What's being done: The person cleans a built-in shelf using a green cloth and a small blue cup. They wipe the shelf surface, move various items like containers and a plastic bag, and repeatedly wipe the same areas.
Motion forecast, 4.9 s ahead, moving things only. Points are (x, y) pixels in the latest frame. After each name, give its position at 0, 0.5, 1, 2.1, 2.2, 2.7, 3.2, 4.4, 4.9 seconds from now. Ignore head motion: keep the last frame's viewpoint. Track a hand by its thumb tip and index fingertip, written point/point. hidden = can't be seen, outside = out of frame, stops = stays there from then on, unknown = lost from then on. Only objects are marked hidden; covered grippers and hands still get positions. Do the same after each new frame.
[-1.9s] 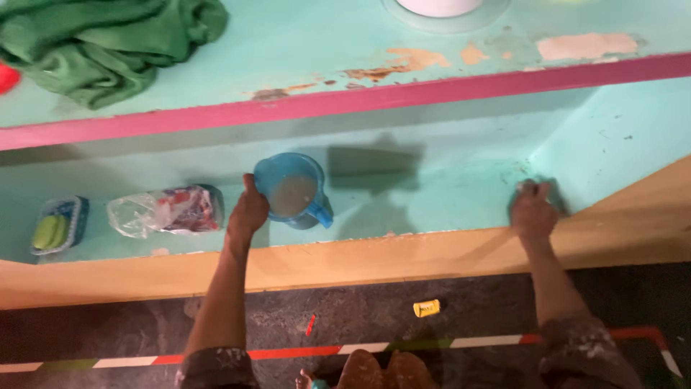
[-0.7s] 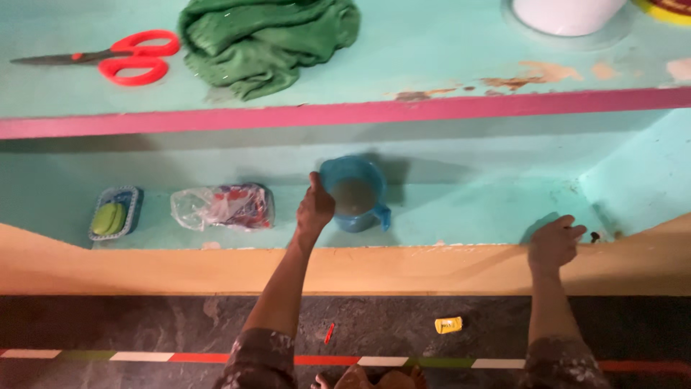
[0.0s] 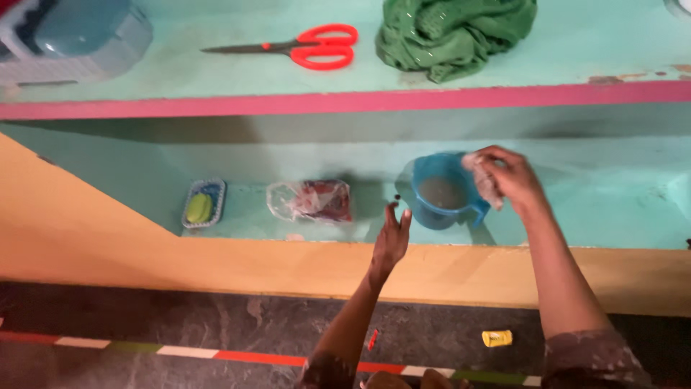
blue plastic cup with handle: (445, 190) (445, 190) (448, 189) (359, 219) (378, 213) (440, 195) (449, 193) (468, 186) (468, 186)
green cloth: (456, 32) (456, 32) (520, 170) (416, 208) (435, 211) (519, 227) (604, 229) (612, 230) (604, 244)
small grey rag: (484, 179) (467, 189) stops
left hand: (407, 211)/(395, 203) (383, 225)/(377, 220) (433, 190)/(422, 182) (335, 239)/(329, 219) (354, 232)/(350, 213) (411, 215)/(406, 206) (417, 209)/(407, 204) (565, 237)/(568, 227) (561, 266)/(556, 244)
right hand: (481, 161)/(474, 160) (405, 53)/(435, 7) (512, 209)/(528, 172) (380, 216)/(382, 195) (405, 211)/(404, 192) (528, 207)/(523, 193) (637, 205)/(645, 197) (606, 235)/(623, 196) (620, 234)/(654, 228)

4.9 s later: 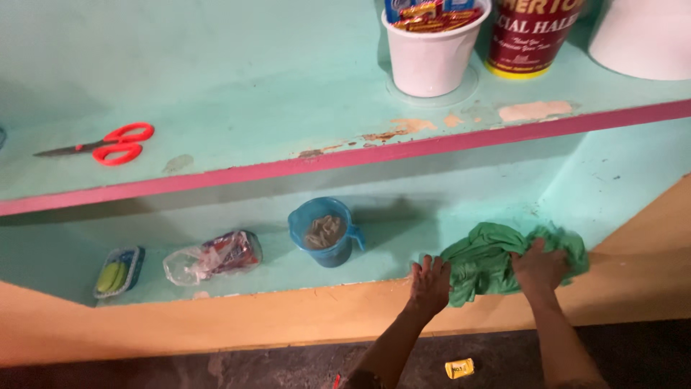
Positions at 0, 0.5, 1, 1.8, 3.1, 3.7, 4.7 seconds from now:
green cloth: (502, 261) (436, 273) (370, 287) (310, 271) (285, 82) (263, 79) (255, 85)
left hand: (449, 287)/(444, 265) (429, 275)/(420, 247) (364, 267)/(353, 253) (279, 285)/(290, 233) (284, 273)/(298, 251) (296, 282)/(310, 264) (252, 302)/(268, 287)
right hand: (508, 251)/(538, 243) (452, 255)/(441, 251) (378, 259)/(370, 264) (344, 277)/(343, 256) (286, 104)/(285, 80) (268, 103)/(275, 87) (272, 90)/(288, 85)

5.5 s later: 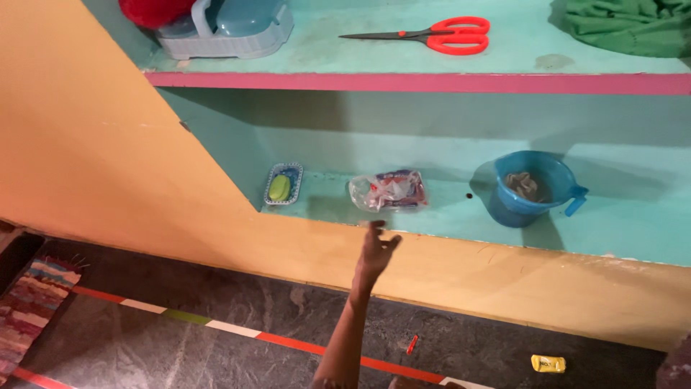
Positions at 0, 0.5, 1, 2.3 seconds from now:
clear plastic bag with red packet: (390, 190) (407, 188) (418, 200) (406, 184)
left hand: (400, 236)/(382, 219) (417, 222)/(406, 177) (413, 199)/(416, 193) (251, 256)/(250, 262)
right hand: (602, 44)/(610, 30) (653, 29)/(658, 20) (690, 29)/(690, 22) unknown

